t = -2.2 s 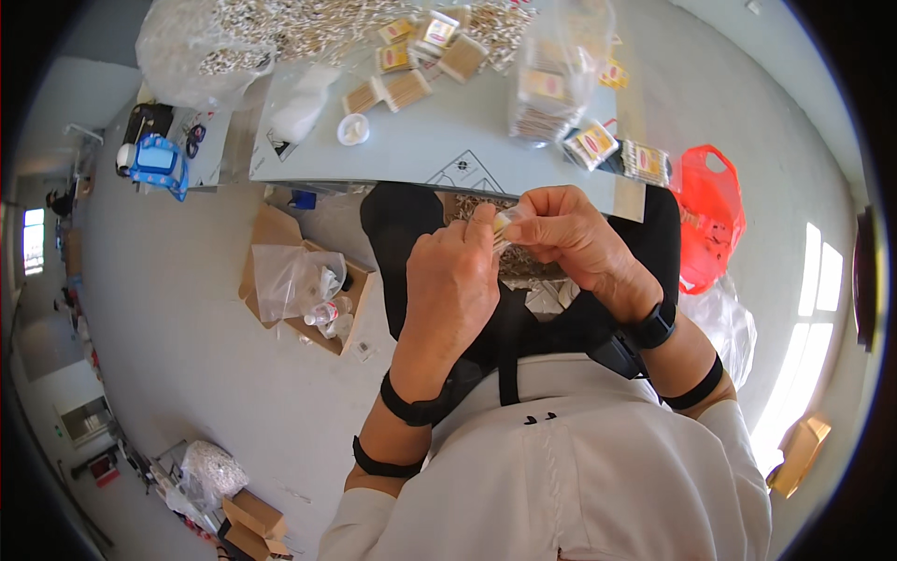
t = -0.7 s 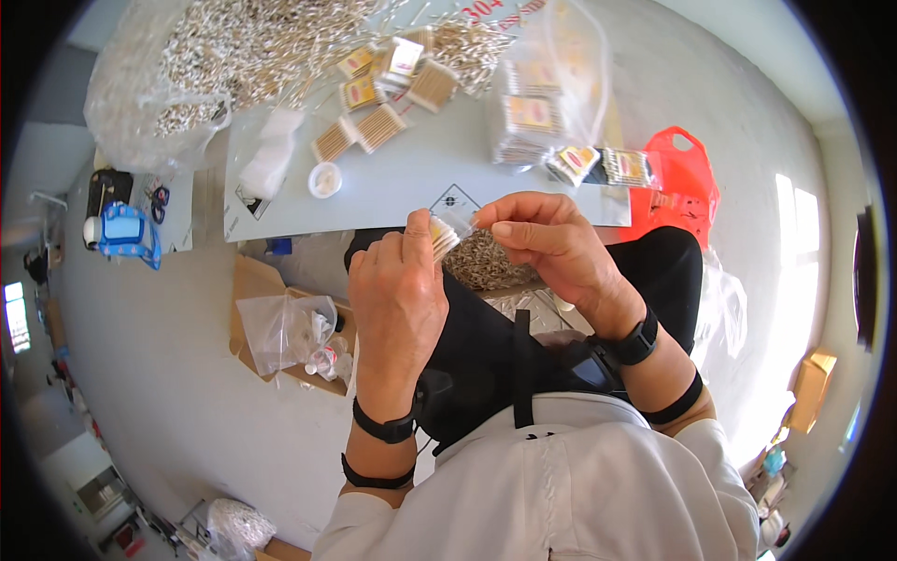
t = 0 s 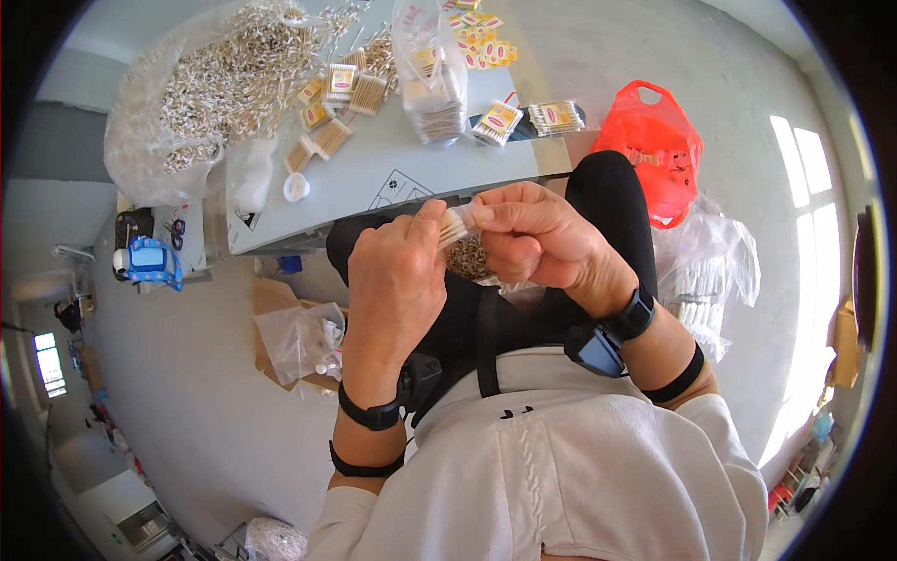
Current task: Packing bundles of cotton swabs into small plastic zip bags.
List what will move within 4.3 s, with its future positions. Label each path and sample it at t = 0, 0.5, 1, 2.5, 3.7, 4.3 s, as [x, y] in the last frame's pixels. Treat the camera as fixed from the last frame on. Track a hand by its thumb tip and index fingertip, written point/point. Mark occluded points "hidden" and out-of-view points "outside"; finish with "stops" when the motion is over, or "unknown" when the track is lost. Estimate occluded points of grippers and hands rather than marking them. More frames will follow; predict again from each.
small zip bag of cotton swabs: [453, 227] [486, 240] [486, 229] [507, 235] [511, 214] [518, 227]
left hand: [441, 240]/[442, 205] [468, 253]/[474, 215] [466, 247]/[472, 199] [494, 249]/[500, 209] [483, 218]/[489, 179] [486, 235]/[506, 191]
right hand: [484, 208]/[494, 230] [517, 224]/[534, 247] [548, 200]/[564, 224] [525, 228]/[505, 213] [556, 190]/[556, 211] [545, 220]/[565, 242]

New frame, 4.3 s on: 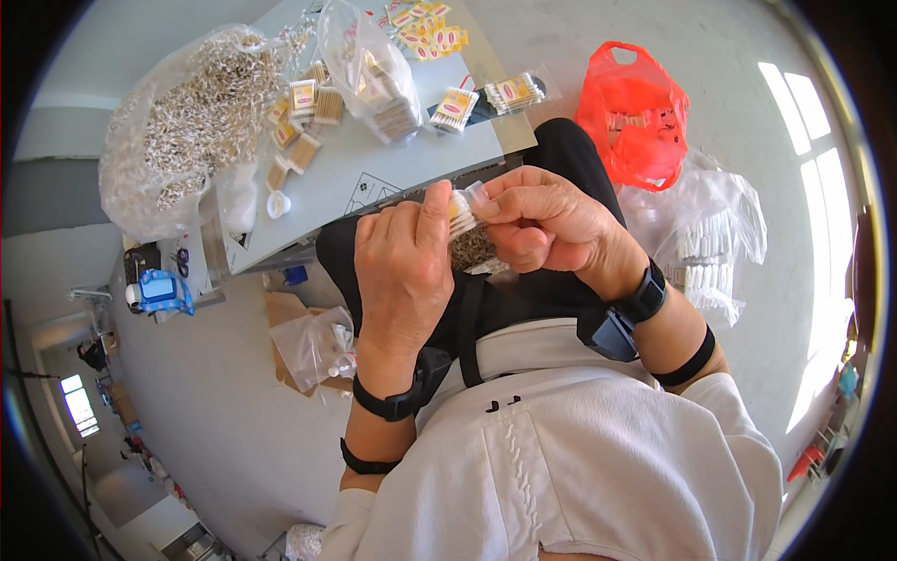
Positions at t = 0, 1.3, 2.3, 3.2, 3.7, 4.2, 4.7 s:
left hand: [435, 225]/[442, 179] [439, 233]/[442, 188] [437, 228]/[443, 184] [445, 238]/[448, 193] [449, 238]/[449, 193] [443, 235]/[443, 190] [466, 236]/[455, 204]
right hand: [483, 201]/[508, 221] [486, 199]/[501, 205] [485, 213]/[489, 212] [484, 214]/[492, 207] [487, 213]/[490, 198] stops

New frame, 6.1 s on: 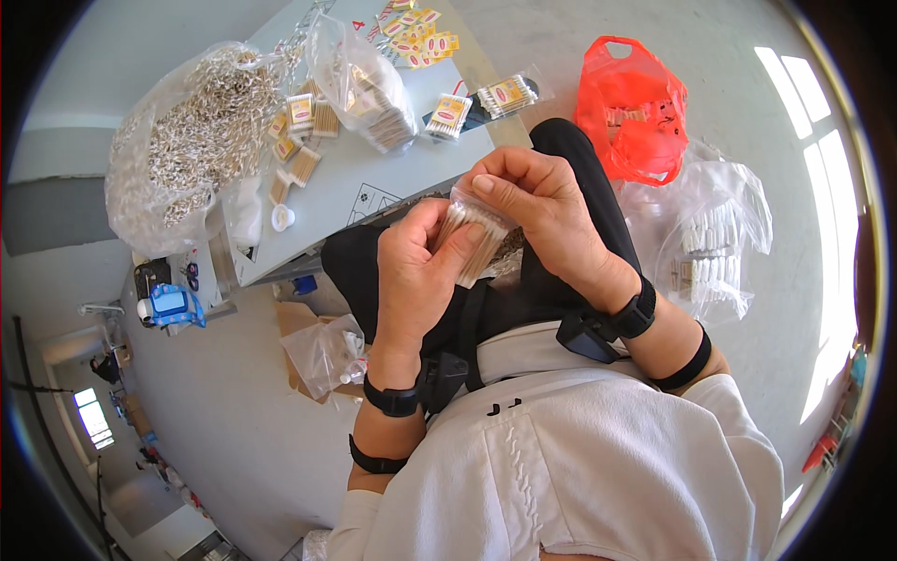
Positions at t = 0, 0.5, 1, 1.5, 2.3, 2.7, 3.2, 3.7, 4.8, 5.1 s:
small zip bag of cotton swabs: [471, 237] [468, 233] [514, 271] [524, 265] [496, 290] [492, 295] [489, 299] [498, 299] [499, 293] [487, 261]
left hand: [480, 226]/[467, 220] [476, 228]/[460, 215] [473, 213]/[478, 199] [479, 221]/[466, 228] [490, 258]/[469, 242] [492, 261]/[469, 231] [487, 263]/[479, 242] [492, 268]/[477, 252] [493, 270]/[472, 241] [483, 246]/[457, 193]
right hand: [474, 188]/[476, 190] [484, 198]/[494, 195] [486, 217]/[492, 206] [494, 215]/[500, 205] [498, 235]/[498, 226] [501, 256]/[484, 245] [505, 266]/[496, 245] [501, 267]/[499, 244] [500, 260]/[499, 240] [501, 229]/[504, 202]

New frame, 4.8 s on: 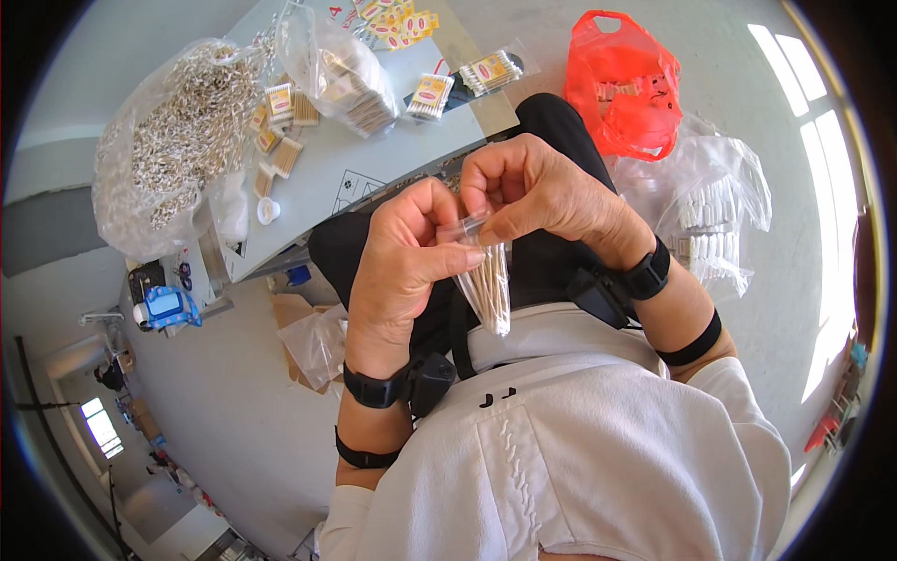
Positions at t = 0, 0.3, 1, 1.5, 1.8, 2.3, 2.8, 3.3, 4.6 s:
small zip bag of cotton swabs: [485, 279] [471, 245] [461, 214] [465, 217] [470, 218] [464, 203] [453, 193] [453, 196] [475, 182]
left hand: [478, 254]/[454, 225] [465, 230]/[436, 175] [477, 225]/[471, 204] [472, 211]/[474, 199] [474, 212]/[478, 201] [458, 203]/[462, 190] [433, 181]/[426, 160] [425, 186]/[414, 187] [383, 185]/[384, 188]
right hand: [485, 244]/[483, 223] [485, 211]/[487, 182] [473, 183]/[470, 175] [468, 163]/[482, 164] [468, 168]/[476, 153] [479, 121]/[480, 105] [478, 163]/[483, 164] [472, 179]/[481, 171] [516, 169]/[523, 165]

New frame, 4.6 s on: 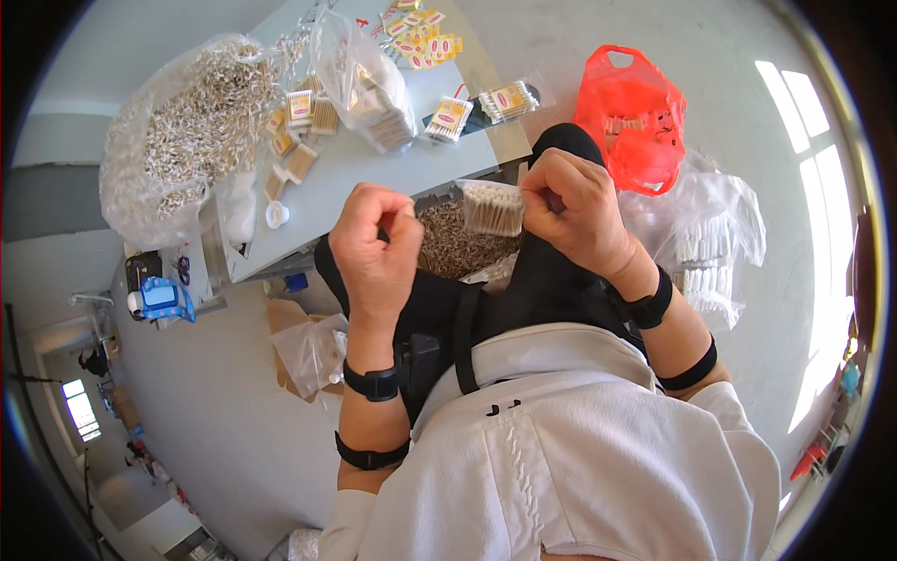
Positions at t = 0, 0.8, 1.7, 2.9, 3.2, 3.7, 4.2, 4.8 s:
small zip bag of cotton swabs: [492, 208] [476, 186] [493, 215] hidden hidden [476, 150] [479, 156] [468, 169]
small zip bag of cotton swabs: [299, 163] [299, 163] [299, 163] [313, 152] [316, 161] [378, 189] [447, 169] [454, 186]
left hand: [404, 202]/[405, 206] [430, 193]/[460, 190] [455, 220]/[451, 231] [313, 175]/[303, 154] [313, 182]/[298, 156] [380, 187]/[380, 181] [444, 160]/[452, 158] [463, 173]/[454, 160]
right hand: [530, 198]/[538, 195] [514, 174]/[533, 160] [503, 218]/[504, 205] [468, 137]/[484, 149] [467, 141]/[486, 151] [479, 151]/[498, 149] [475, 163]/[493, 169] [479, 183]/[489, 188]

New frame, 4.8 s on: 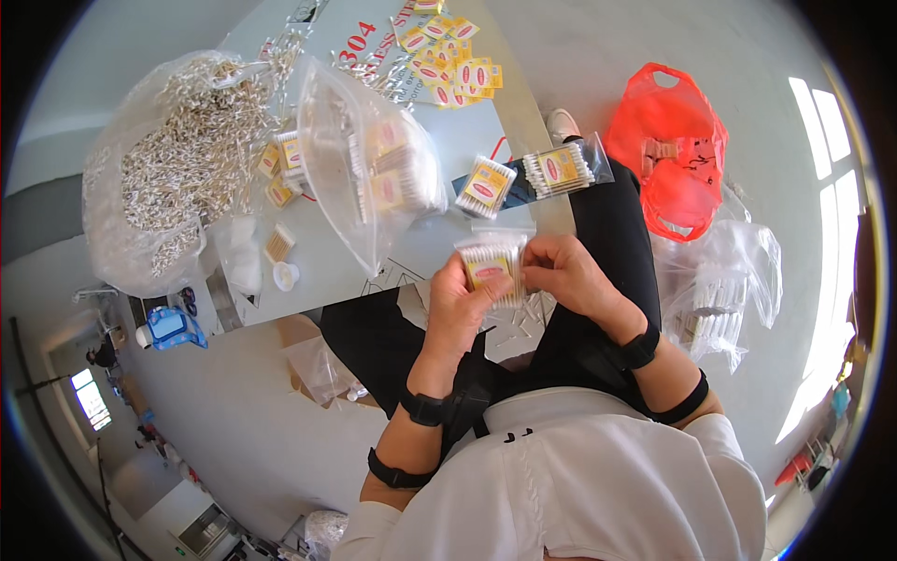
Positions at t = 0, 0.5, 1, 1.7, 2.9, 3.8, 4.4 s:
small zip bag of cotton swabs: [507, 261] [209, 125] [347, 121] hidden hidden hidden hidden
small zip bag of cotton swabs: [488, 271] [210, 183] [335, 162] [384, 143] hidden [400, 136] [400, 136]
large clear zip bag of swab packs: [367, 161] [367, 161] [375, 171] [379, 171] [357, 148] [403, 157] [403, 157]
small zip bag of cotton swabs: [485, 187] [485, 187] [485, 187] [485, 187] [485, 187] [484, 203] [474, 219]
left hand: [503, 274]/[492, 247] [158, 195]/[151, 119] [335, 165]/[327, 129] [350, 219]/[347, 202] [398, 163]/[394, 152] [365, 240]/[362, 226] [273, 221]/[271, 210]
right hand: [517, 277]/[527, 280] [440, 154]/[393, 113] [429, 162]/[431, 163] [440, 146]/[437, 137] [412, 151]/[404, 144] [494, 201]/[518, 192] [487, 212]/[490, 215]

